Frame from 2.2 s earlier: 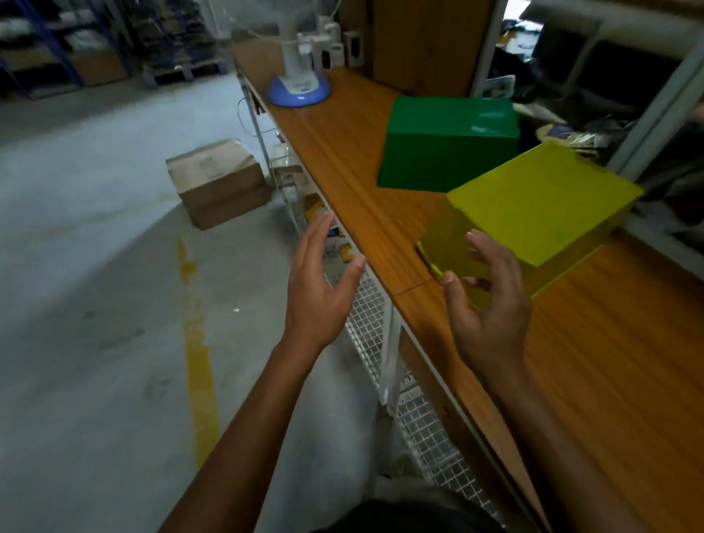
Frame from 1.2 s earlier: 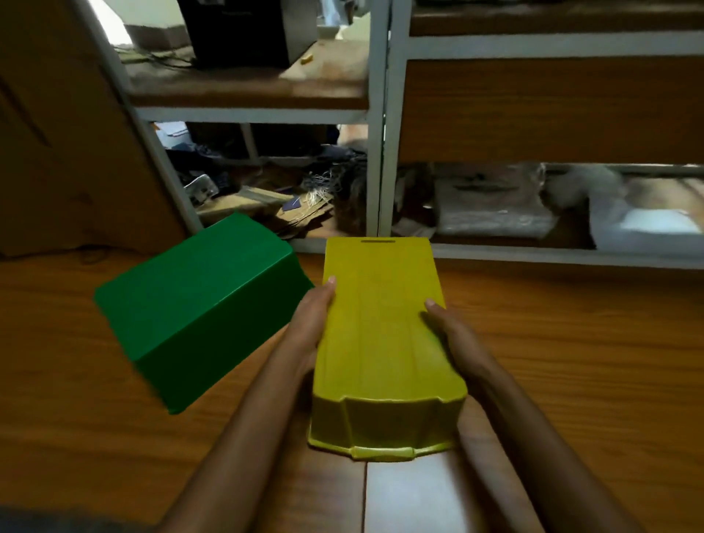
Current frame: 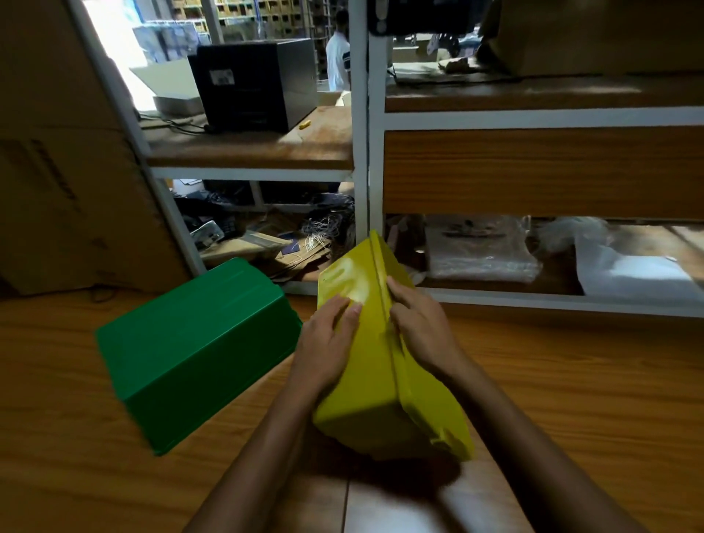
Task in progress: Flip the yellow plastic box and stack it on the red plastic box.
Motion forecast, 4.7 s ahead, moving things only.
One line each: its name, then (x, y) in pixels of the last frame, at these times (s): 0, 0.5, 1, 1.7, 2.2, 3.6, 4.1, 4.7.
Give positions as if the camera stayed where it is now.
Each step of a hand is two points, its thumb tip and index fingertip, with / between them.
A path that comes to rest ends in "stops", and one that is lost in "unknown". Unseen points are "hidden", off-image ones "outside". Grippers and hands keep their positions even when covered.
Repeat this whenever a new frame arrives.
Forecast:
yellow plastic box: (380, 357) (376, 370) (384, 373) (500, 451) outside hidden hidden hidden
left hand: (358, 301)/(355, 296) (308, 342)/(318, 359) (318, 342)/(333, 348) (408, 388)/(430, 371) outside unknown
right hand: (389, 308)/(384, 277) (418, 372)/(426, 326) (450, 356)/(457, 372) outside unknown

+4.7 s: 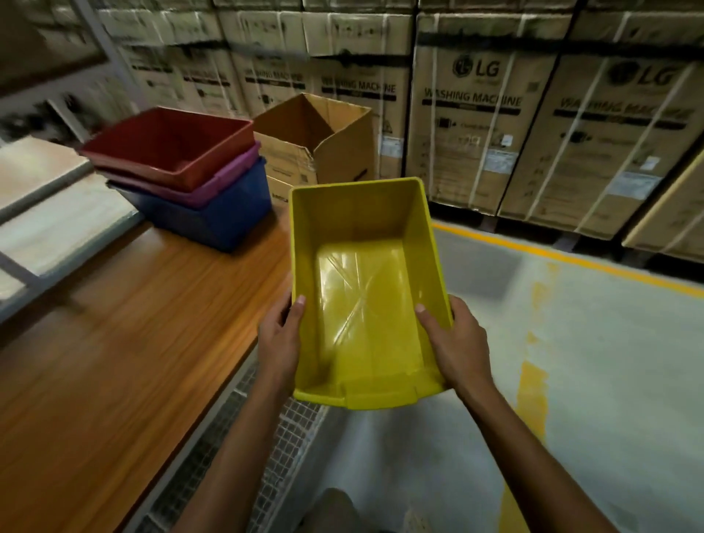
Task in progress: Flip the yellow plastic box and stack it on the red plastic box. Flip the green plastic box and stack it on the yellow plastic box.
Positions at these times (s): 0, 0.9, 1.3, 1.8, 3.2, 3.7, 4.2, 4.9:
yellow plastic box: (365, 292) (190, 44) (139, 34) (171, 127) (196, 103) hidden hidden hidden
left hand: (301, 296)/(306, 284) (113, 48)/(118, 26) (70, 25)/(95, 22) (104, 96)/(113, 120) (218, 253)/(179, 267) (229, 411)/(196, 458) outside unknown
right hand: (418, 302)/(430, 298) (253, 29)/(253, 29) (179, 10)/(186, 20) (180, 80)/(192, 74) (239, 212)/(206, 200) (223, 347)/(174, 351) outside unknown

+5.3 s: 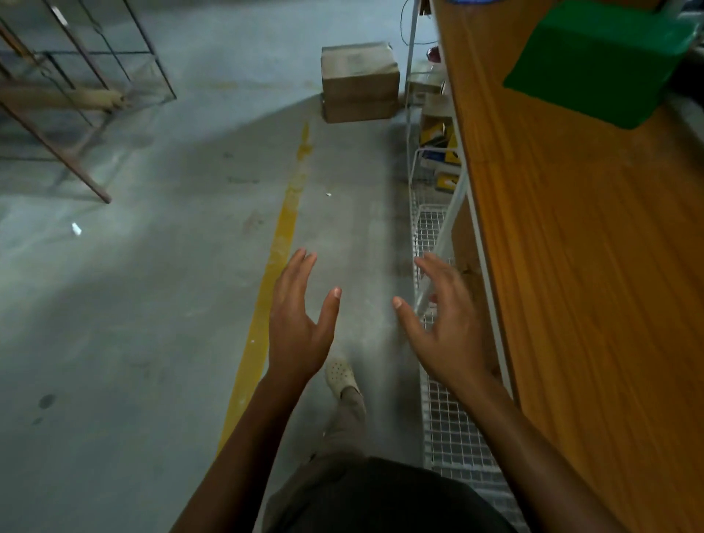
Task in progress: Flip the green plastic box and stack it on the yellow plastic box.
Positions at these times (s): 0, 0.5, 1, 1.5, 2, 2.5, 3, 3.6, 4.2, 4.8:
green plastic box: (603, 60) (603, 60) (603, 60) (603, 60) (603, 60) (582, 62) (592, 45) (584, 31) (564, 33) (565, 28)
left hand: (334, 286)/(313, 253) (326, 91)/(316, 77) outside outside outside (622, 6)/(618, 23) (600, 1)/(603, 16) outside outside outside
right hand: (399, 297)/(416, 257) (380, 98)/(399, 84) (441, 8)/(457, 1) outside (598, 16)/(640, 6) (613, 15)/(629, 31) outside outside (579, 12)/(616, 5) (543, 0)/(559, 27)

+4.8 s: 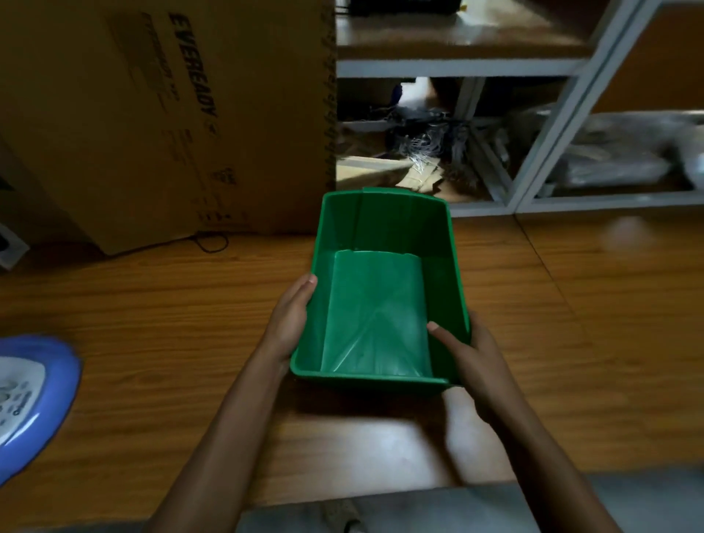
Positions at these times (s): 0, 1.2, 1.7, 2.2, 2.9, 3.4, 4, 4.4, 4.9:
green plastic box: (381, 291) outside outside outside outside outside outside outside outside
left hand: (315, 281)/(333, 277) outside outside outside outside outside outside outside outside
right hand: (429, 327)/(440, 308) outside outside outside outside outside outside outside outside

